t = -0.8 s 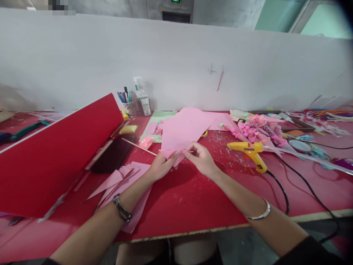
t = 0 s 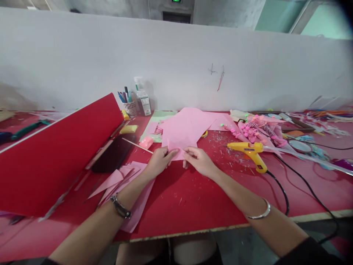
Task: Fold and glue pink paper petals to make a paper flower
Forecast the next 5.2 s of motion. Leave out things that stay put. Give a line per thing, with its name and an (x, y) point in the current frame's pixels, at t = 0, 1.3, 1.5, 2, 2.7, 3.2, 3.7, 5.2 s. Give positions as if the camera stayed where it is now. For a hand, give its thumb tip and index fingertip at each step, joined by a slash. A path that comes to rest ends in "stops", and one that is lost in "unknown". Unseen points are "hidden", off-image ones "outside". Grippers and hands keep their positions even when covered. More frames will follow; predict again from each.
small folded pink paper petal: (178, 152) (184, 161) (183, 165) (184, 162) (180, 150) (186, 155) (187, 155) (183, 153)
left hand: (180, 151)/(173, 160) (182, 156)/(178, 167) (182, 158)/(178, 169) (181, 155)/(172, 168) (176, 149)/(175, 165) (181, 155)/(178, 170) (183, 156)/(178, 170) (182, 160)/(186, 171)
right hand: (183, 154)/(181, 155) (183, 154)/(187, 165) (183, 155)/(189, 164) (191, 145)/(185, 153) (185, 158)/(180, 153) (185, 153)/(188, 156) (185, 155)/(186, 142) (186, 154)/(190, 156)

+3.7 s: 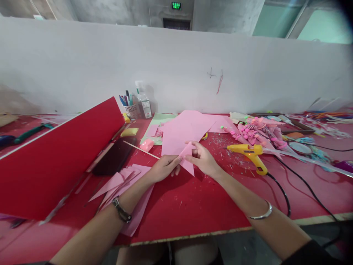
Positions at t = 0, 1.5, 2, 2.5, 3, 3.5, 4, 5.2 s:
small folded pink paper petal: (187, 158) (183, 155) (184, 153) (187, 157) (188, 158) (183, 152) stops
pink paper sheet: (136, 201) (136, 201) (136, 201) (136, 201) (136, 201) (136, 201) (136, 201) (162, 192)
left hand: (183, 158)/(178, 173) (183, 162)/(187, 174) (185, 161)/(181, 173) (183, 161)/(177, 172) (185, 162)/(179, 172) (184, 160)/(178, 168) (184, 160)/(182, 167) (176, 242)/(174, 195)
right hand: (185, 158)/(186, 145) (186, 156)/(190, 158) (186, 155)/(185, 155) (185, 160)/(184, 160) (188, 152)/(187, 162) (186, 154)/(187, 168) (186, 154)/(187, 166) (180, 227)/(165, 192)

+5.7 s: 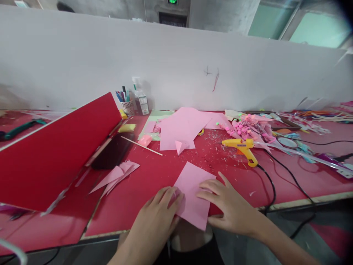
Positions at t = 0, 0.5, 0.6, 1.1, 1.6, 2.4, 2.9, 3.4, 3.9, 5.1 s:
pink paper sheet: (192, 193) (196, 183) (195, 185) (191, 184) (190, 182) (190, 182) (191, 182) (191, 182) (191, 182) (198, 174)
left hand: (172, 213)/(183, 196) (186, 201)/(194, 193) (184, 199)/(191, 183) (183, 196)/(185, 176) (187, 193)/(185, 175) (186, 199)/(187, 178) (181, 205)/(189, 183) (181, 209)/(194, 188) (179, 211)/(193, 187) (186, 205)/(195, 184)
right hand: (205, 220)/(195, 199) (206, 187)/(213, 196) (201, 188)/(207, 195) (193, 179)/(199, 183) (193, 176)/(199, 181) (195, 175)/(199, 179) (195, 174)/(199, 179) (195, 175)/(199, 179) (198, 175)/(198, 174) (202, 214)/(189, 201)

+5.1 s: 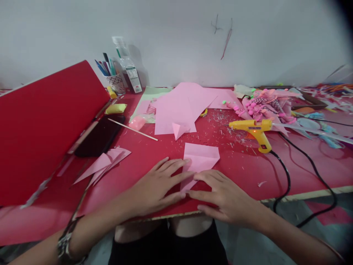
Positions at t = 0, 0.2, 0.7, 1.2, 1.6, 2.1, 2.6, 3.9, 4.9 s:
pink paper sheet: (197, 163) (197, 162) (197, 163) (195, 169) (194, 170) (190, 184) (192, 189) (189, 176) (189, 176)
left hand: (182, 198)/(193, 174) (186, 198)/(195, 174) (186, 197)/(195, 170) (174, 194)/(190, 166) (193, 215)/(193, 177) (183, 219)/(190, 188) (176, 210)/(188, 192) (172, 189)/(179, 173) (153, 213)/(178, 198)
right hand: (200, 208)/(186, 194) (200, 207)/(185, 193) (225, 177)/(215, 166) (217, 192)/(206, 171) (200, 204)/(189, 183) (206, 234)/(193, 193) (199, 218)/(190, 189) (193, 183)/(193, 177) (201, 183)/(202, 166)

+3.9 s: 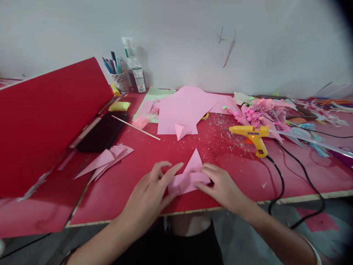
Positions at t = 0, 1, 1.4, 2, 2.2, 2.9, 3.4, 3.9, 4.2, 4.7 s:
left hand: (174, 188)/(181, 172) (155, 210)/(179, 197) (151, 210)/(179, 199) (151, 210)/(176, 202) (158, 207)/(179, 200) (161, 221)/(178, 196) (163, 228)/(179, 197) (169, 224)/(183, 191) (160, 224)/(180, 195) (162, 227)/(180, 193)
right hand: (195, 182)/(194, 177) (202, 183)/(203, 166) (217, 179)/(211, 160) (188, 216)/(181, 175) (189, 202)/(185, 167) (190, 202)/(184, 170) (191, 210)/(180, 178) (199, 168)/(196, 147) (199, 168)/(196, 147) (194, 192)/(187, 171)

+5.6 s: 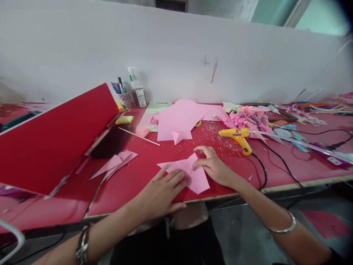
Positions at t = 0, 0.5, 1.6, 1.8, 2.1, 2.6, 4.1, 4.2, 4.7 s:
pink paper sheet: (187, 173) (193, 169) (190, 169) (189, 170) (188, 169) (184, 167) (183, 167) (191, 171) (182, 167)
pink paper strip: hidden hidden hidden (197, 165) (200, 166) (201, 166) (200, 158) (199, 152) (157, 113)
left hand: (188, 206)/(189, 182) (187, 167)/(188, 161) (189, 168)/(190, 162) (189, 173)/(191, 165) (190, 175)/(193, 164) (200, 195)/(196, 170) (196, 177)/(195, 176) (189, 169)/(188, 177) (148, 119)/(148, 123)
right hand: (202, 164)/(194, 170) (197, 153)/(193, 151) (198, 159)/(196, 153) (197, 161)/(197, 151) (202, 163)/(199, 155) (204, 169)/(201, 153) (205, 168)/(205, 144) (200, 165)/(200, 141) (187, 181)/(183, 155)

